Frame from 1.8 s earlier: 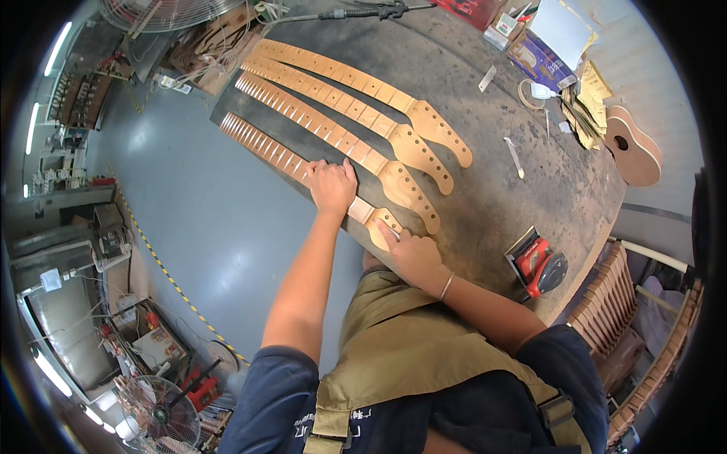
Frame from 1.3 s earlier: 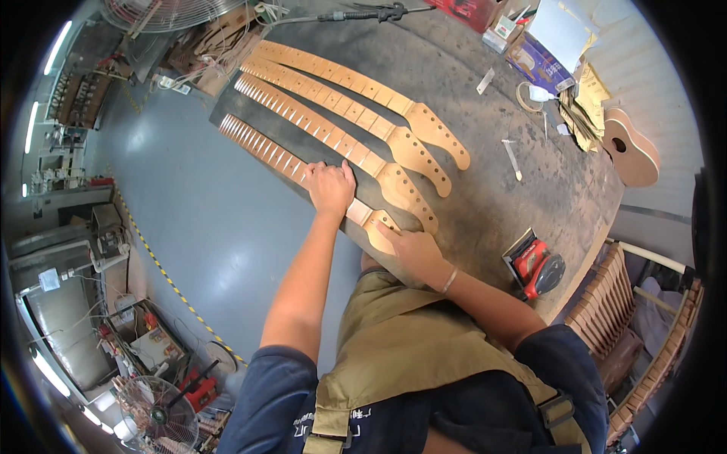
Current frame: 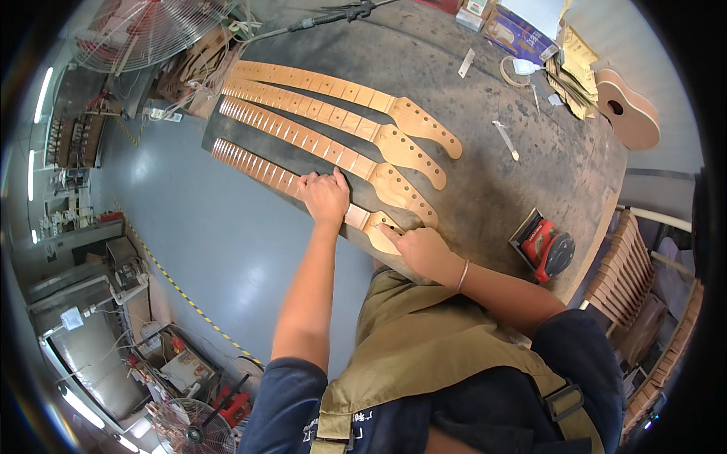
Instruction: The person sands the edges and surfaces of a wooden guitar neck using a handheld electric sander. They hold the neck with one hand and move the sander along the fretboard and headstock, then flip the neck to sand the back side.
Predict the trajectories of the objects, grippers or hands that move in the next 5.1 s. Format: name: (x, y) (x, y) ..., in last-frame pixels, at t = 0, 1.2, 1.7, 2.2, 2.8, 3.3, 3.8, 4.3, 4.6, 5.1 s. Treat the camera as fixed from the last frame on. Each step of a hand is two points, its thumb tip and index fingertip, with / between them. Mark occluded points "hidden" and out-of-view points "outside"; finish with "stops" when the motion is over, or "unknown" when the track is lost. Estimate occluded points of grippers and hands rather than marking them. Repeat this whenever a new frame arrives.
wooden guitar neck with darker fretboard: (304, 188) (307, 188) (306, 189) (308, 189) (309, 189) (307, 190) (309, 189) (316, 191) (322, 194) (328, 184)
red and black electric palm sander: (543, 246) (543, 246) (543, 246) (543, 246) (543, 246) (543, 246) (543, 246) (543, 246) (539, 242) (539, 299)
thin metal file: (393, 229) (397, 234) (408, 236) (391, 231) (391, 228) (394, 232) (455, 156) (509, 83) stops
left hand: (337, 169)/(333, 187) (337, 169)/(333, 187) (337, 169)/(333, 188) (337, 169)/(334, 188) (335, 168)/(332, 187) (335, 169)/(333, 189) (336, 167)/(332, 184) (342, 167)/(335, 183) (353, 212)/(342, 191) (328, 202)/(322, 176)
right hand: (405, 247)/(384, 224) (405, 251)/(384, 230) (419, 256)/(399, 233) (403, 248)/(377, 227) (401, 247)/(379, 224) (405, 249)/(382, 226) (456, 169)/(451, 147) (540, 189)/(569, 170) (542, 221)/(582, 219) (556, 304)/(557, 284)

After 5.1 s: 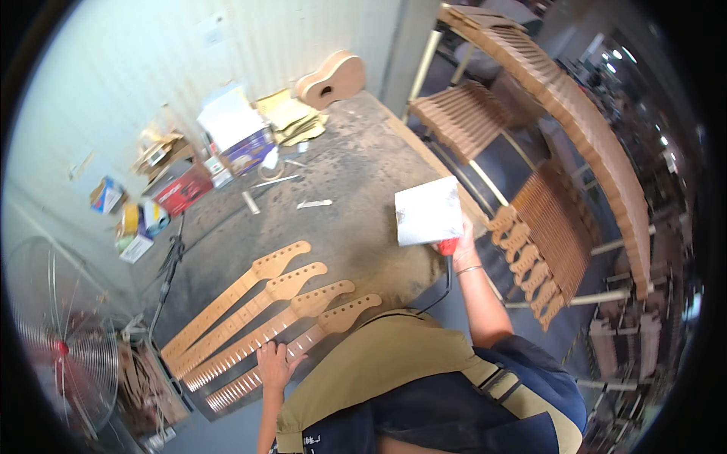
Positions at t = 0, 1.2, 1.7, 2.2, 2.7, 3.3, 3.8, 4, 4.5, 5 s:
wooden guitar neck with darker fretboard: (291, 351) (298, 334) (295, 342) stops
red and black electric palm sander: (434, 218) (390, 300) (357, 311) stops
left hand: (305, 358)/(283, 352) (316, 332)/(300, 316) (337, 330)/(319, 320) (346, 324)/(332, 315) stops
right hand: (447, 202)/(432, 198) (379, 297)/(390, 270) (368, 312)/(353, 291) (370, 320)/(351, 305) (374, 323)/(353, 310) (378, 328)/(354, 312) (375, 326)/(353, 312) (372, 325)/(351, 310) (369, 321)/(347, 307) (368, 320)/(348, 306)

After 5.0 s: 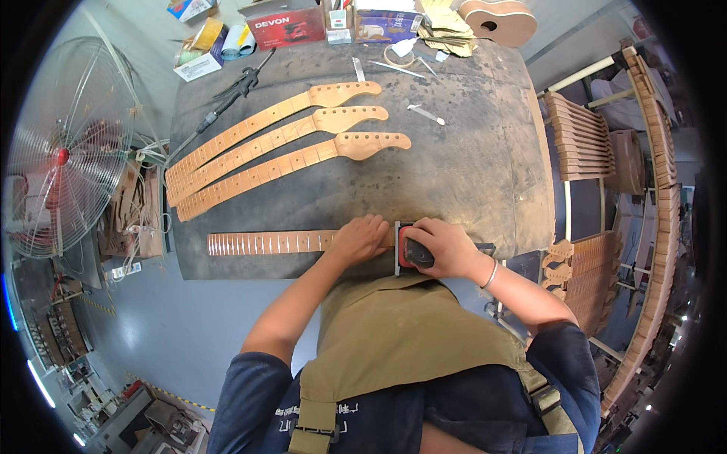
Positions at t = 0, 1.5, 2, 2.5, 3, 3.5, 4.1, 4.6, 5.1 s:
red and black electric palm sander: (415, 249) (430, 254) (442, 252) (413, 251) (414, 248) (417, 244) (451, 244) stops
right hand: (416, 262)/(408, 237) (441, 264)/(431, 237) (450, 263)/(440, 237) (426, 262)/(413, 238) (428, 261)/(411, 236) (435, 257)/(420, 232) (458, 258)/(449, 234) stops

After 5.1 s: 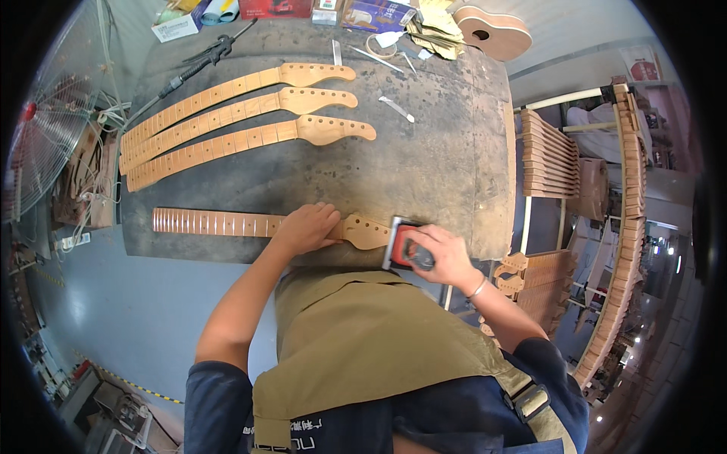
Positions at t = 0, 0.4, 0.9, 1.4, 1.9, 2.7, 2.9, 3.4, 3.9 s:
wooden guitar neck with darker fretboard: (279, 227) (282, 225) (313, 221) (327, 226) stops
red and black electric palm sander: (409, 246) (416, 253) (463, 247) (452, 196) (420, 202) (427, 196) (448, 180) (434, 187) (382, 199)
left hand: (339, 242)/(328, 222) (323, 239)/(317, 216) (310, 228)/(303, 227) (331, 225)/(314, 230) (329, 221)/(311, 228) (322, 218)/(305, 225) stops
right hand: (413, 261)/(404, 234) (419, 266)/(418, 239) (465, 251)/(486, 234) (450, 187)/(470, 178) (418, 193)/(439, 184) (426, 185)/(447, 176) (447, 171)/(464, 164) (440, 176)/(456, 164) (380, 194)/(398, 174)

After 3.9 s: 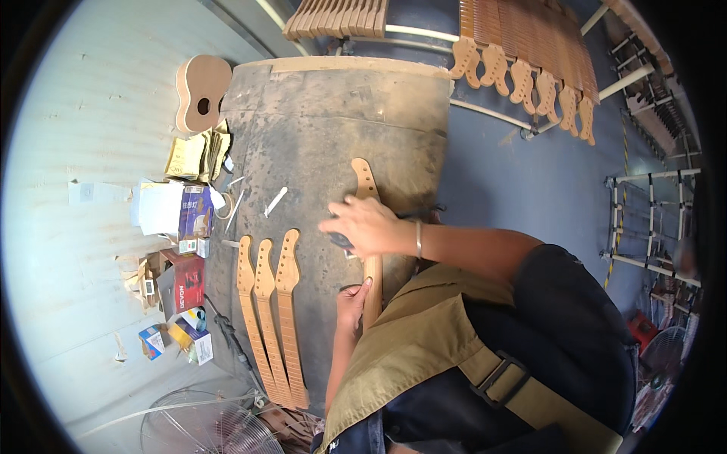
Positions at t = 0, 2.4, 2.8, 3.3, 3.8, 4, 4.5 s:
wooden guitar neck with darker fretboard: (373, 278) (377, 276) (375, 275) (374, 273) (373, 296) (378, 300) (380, 296)
red and black electric palm sander: (348, 241) (346, 216) (347, 162) (351, 152) (399, 145) (375, 207) (387, 160)
left hand: (368, 278)/(371, 295) (376, 277)/(376, 292) (375, 274)/(374, 290) (374, 274)/(375, 289) (383, 286)/(373, 287) (388, 261)/(378, 265) (388, 261)/(380, 265)
right hand: (344, 240)/(325, 223) (342, 216)/(319, 197) (343, 167)/(324, 145) (345, 155)/(332, 132) (399, 138)/(382, 101) (383, 201)/(360, 165) (388, 158)/(372, 129)

